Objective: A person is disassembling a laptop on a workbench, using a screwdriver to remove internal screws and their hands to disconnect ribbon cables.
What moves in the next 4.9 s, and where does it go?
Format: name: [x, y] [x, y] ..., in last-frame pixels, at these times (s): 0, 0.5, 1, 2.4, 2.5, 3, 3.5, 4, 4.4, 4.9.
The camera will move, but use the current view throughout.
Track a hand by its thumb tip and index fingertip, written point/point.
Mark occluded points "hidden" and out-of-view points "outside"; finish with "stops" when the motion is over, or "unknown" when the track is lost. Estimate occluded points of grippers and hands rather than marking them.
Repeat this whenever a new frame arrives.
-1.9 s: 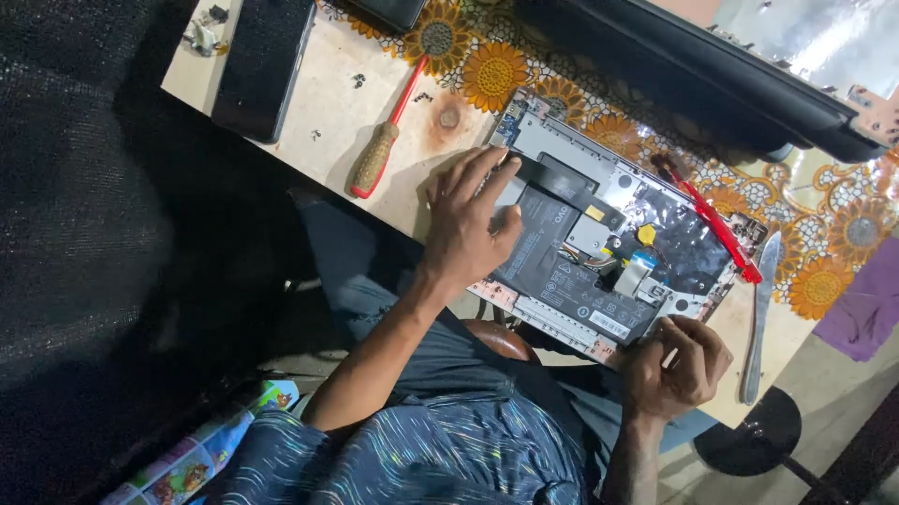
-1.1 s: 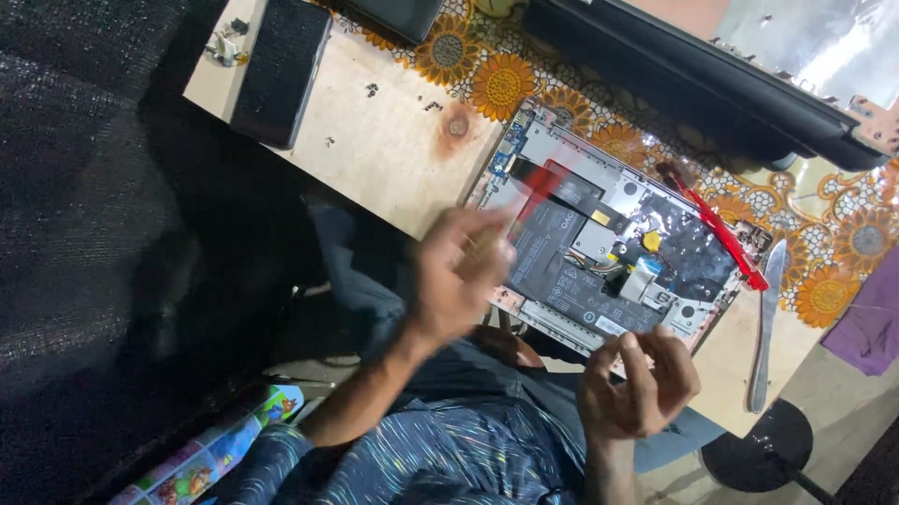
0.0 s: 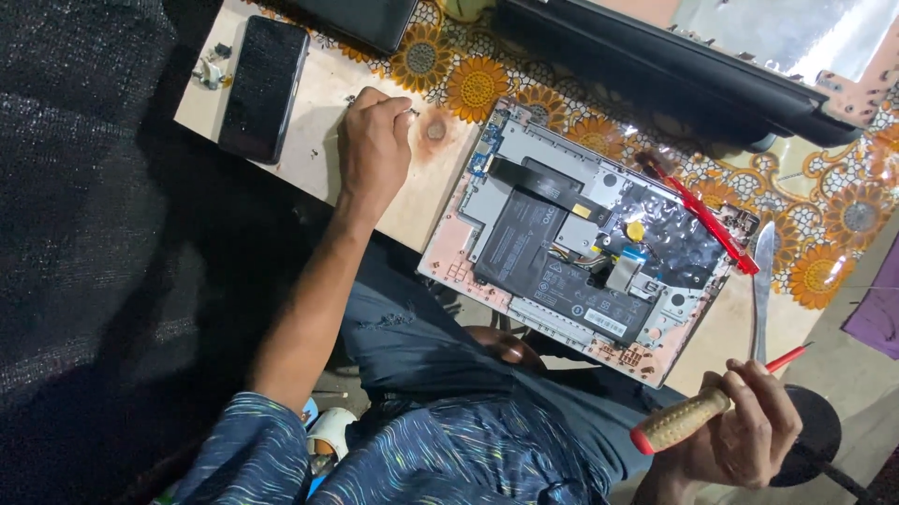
red and tan screwdriver: [721, 398] [719, 400] [732, 412] [724, 454] [720, 452] [715, 452] [705, 436] [706, 427] [756, 424] [732, 398]
tiny dark screw: hidden hidden hidden hidden hidden hidden [617, 326] [620, 322] [661, 328] [665, 322]
left hand: [404, 115]/[406, 98] [404, 113]/[406, 109] [393, 110]/[401, 111] [612, 334]/[623, 333] [612, 334]/[623, 333] [610, 334]/[621, 331] [610, 325]/[614, 319] [612, 319]/[618, 309] [611, 334]/[622, 322] [622, 337]/[646, 320]
right hand: [718, 368]/[733, 374] [715, 378]/[732, 374] [728, 384]/[742, 384] [695, 424]/[740, 446] [690, 425]/[736, 444] [680, 421]/[726, 442] [661, 411]/[704, 419] [667, 401]/[706, 414] [723, 391]/[769, 415] [700, 360]/[723, 381]

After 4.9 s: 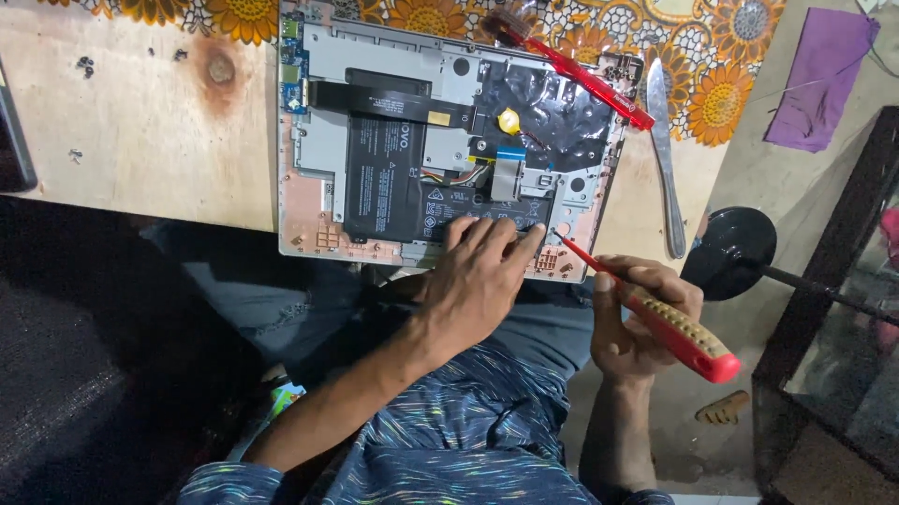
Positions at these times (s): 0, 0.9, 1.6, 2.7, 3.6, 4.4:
red and tan screwdriver: [631, 292] [607, 271] [589, 267] stops
tiny dark screw: [552, 230] [548, 230] [535, 233] stops
right hand: [596, 260]/[618, 277] [582, 253]/[592, 260] [669, 338]/[675, 311] [651, 300]/[688, 346] [669, 308]/[745, 357] [653, 341]/[692, 340]

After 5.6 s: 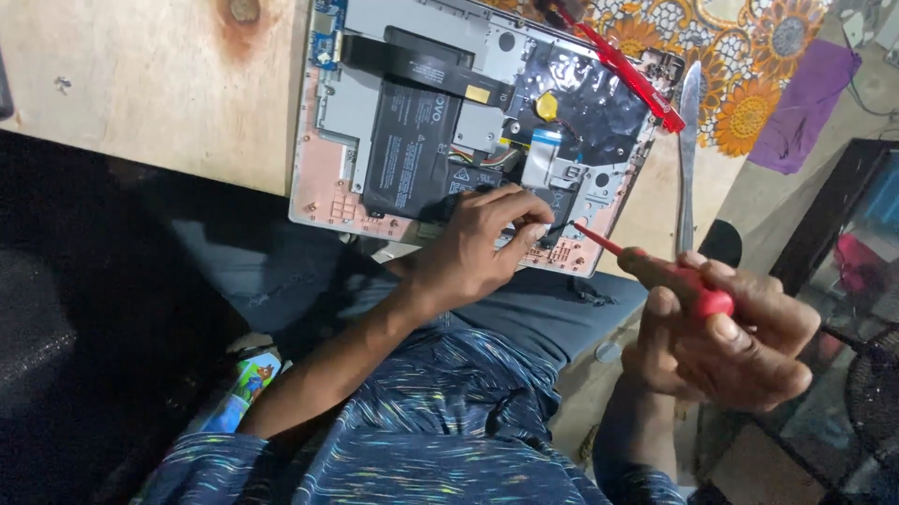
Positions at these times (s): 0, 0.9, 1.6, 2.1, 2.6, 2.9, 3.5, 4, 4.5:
red and tan screwdriver: [635, 261] [668, 298] [653, 288] [632, 295] [638, 288] [694, 271] [683, 230] [680, 209] [670, 214]
tiny dark screw: hidden hidden [530, 213] [526, 209] [523, 206] [580, 192] [587, 178] stops
left hand: [537, 227]/[547, 224] [520, 220]/[527, 209] [521, 221]/[527, 208] [520, 219]/[523, 205] [522, 221]/[526, 189] [530, 225]/[527, 194] [524, 218]/[526, 195] stops
right hand: [671, 289]/[728, 328] [697, 328]/[829, 385] [677, 319]/[803, 387] [683, 331]/[770, 402] [654, 317]/[778, 389] [712, 290]/[835, 362] [699, 250]/[812, 289] [746, 265]/[815, 249] [722, 234]/[789, 257]

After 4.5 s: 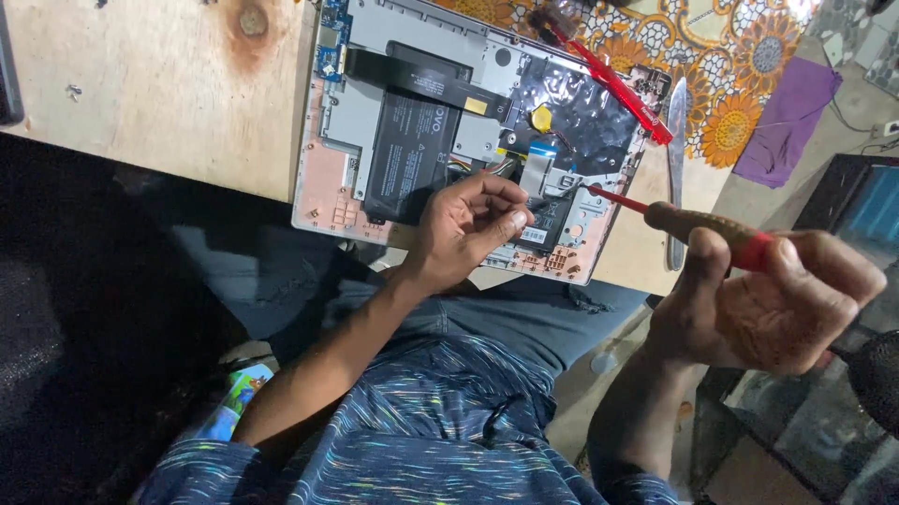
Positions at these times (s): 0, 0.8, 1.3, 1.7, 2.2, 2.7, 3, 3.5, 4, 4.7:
red and tan screwdriver: [663, 216] [647, 213] [645, 211] [645, 214] [648, 214] [645, 219] [642, 216] [640, 209] [642, 199] [653, 221]
right hand: [712, 234]/[774, 257] [720, 265]/[750, 265] [708, 279]/[744, 254] [706, 245]/[745, 265] [725, 265]/[758, 264] [709, 248]/[829, 296] [704, 227]/[743, 269] [708, 218]/[744, 244] [683, 218]/[762, 232] [683, 237]/[760, 264]

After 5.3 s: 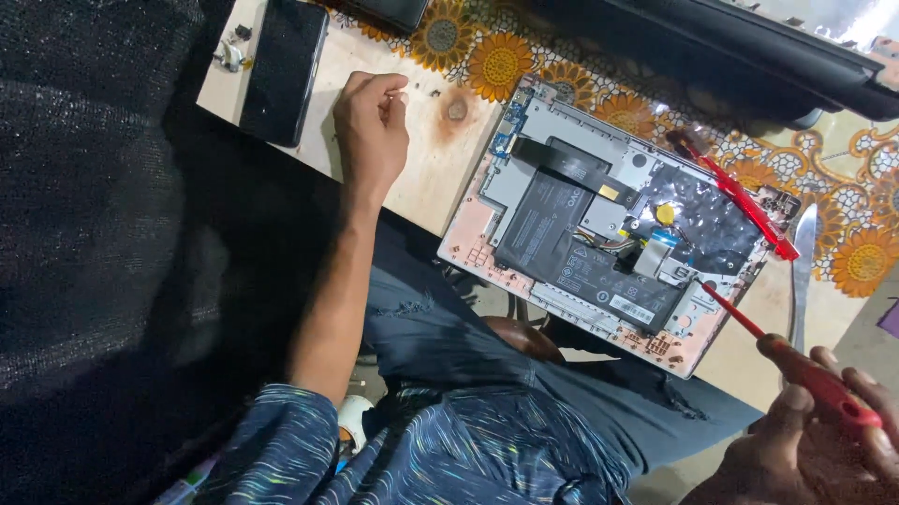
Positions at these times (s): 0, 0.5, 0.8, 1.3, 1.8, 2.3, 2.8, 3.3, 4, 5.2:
red and tan screwdriver: [774, 348] [769, 349] [754, 349] [766, 347] [773, 326] [715, 368] [692, 360] [695, 365] [691, 360] [686, 356]
left hand: [396, 99]/[406, 79] [428, 97]/[432, 83] [426, 96]/[432, 94] [413, 97]/[417, 93] [552, 242]/[557, 232] [592, 280]/[596, 268] [587, 279]/[592, 264] stops
right hand: [807, 388]/[875, 427] [803, 384]/[865, 420] [777, 375]/[822, 384] [763, 382]/[849, 435] [798, 342]/[877, 404] [755, 425]/[838, 485] [732, 420]/[819, 480] [737, 424]/[828, 497] [731, 416]/[803, 472] [727, 404]/[807, 472]

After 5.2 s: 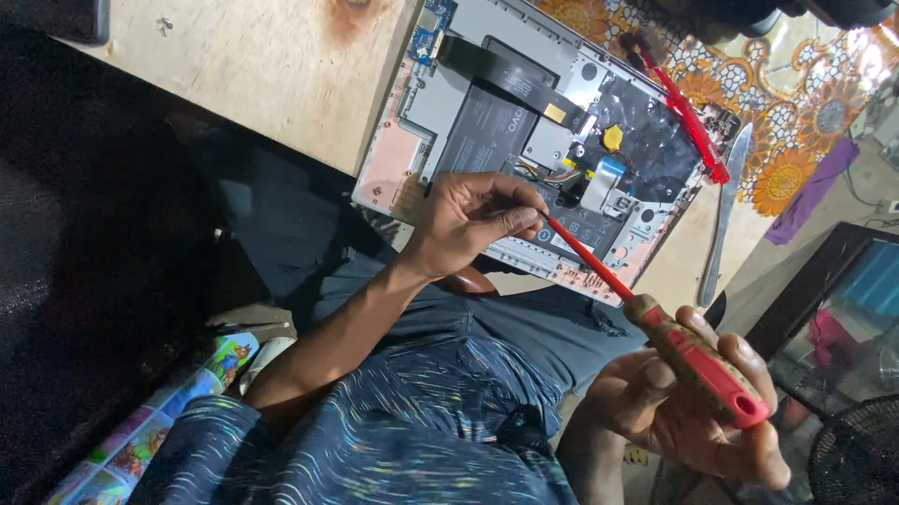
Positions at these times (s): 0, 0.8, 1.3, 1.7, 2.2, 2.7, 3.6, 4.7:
red and tan screwdriver: [642, 310] [664, 307] [688, 297] [708, 308] [757, 327] [744, 310] [656, 207] [615, 188]
gray ribbon cable with blue tab: [601, 185] [601, 185] [601, 185] [601, 185] [616, 147] [604, 178] stops
tiny dark screw: [539, 212] [552, 215] [579, 206] [595, 213] [645, 223] [630, 210] [562, 147] [524, 139]
left hand: [534, 219]/[543, 204] [539, 223]/[545, 192] [537, 220]/[541, 197] [539, 225]/[553, 220] [548, 197]/[604, 166] [526, 181]/[564, 149] [524, 192]/[527, 183] [520, 193]/[532, 179]
right hand: [681, 357]/[759, 426] [700, 362]/[789, 419] [725, 351]/[808, 405] [748, 354]/[822, 412] [789, 379]/[870, 433] [785, 358]/[873, 418] [679, 249]/[761, 282] [643, 228]/[722, 256]

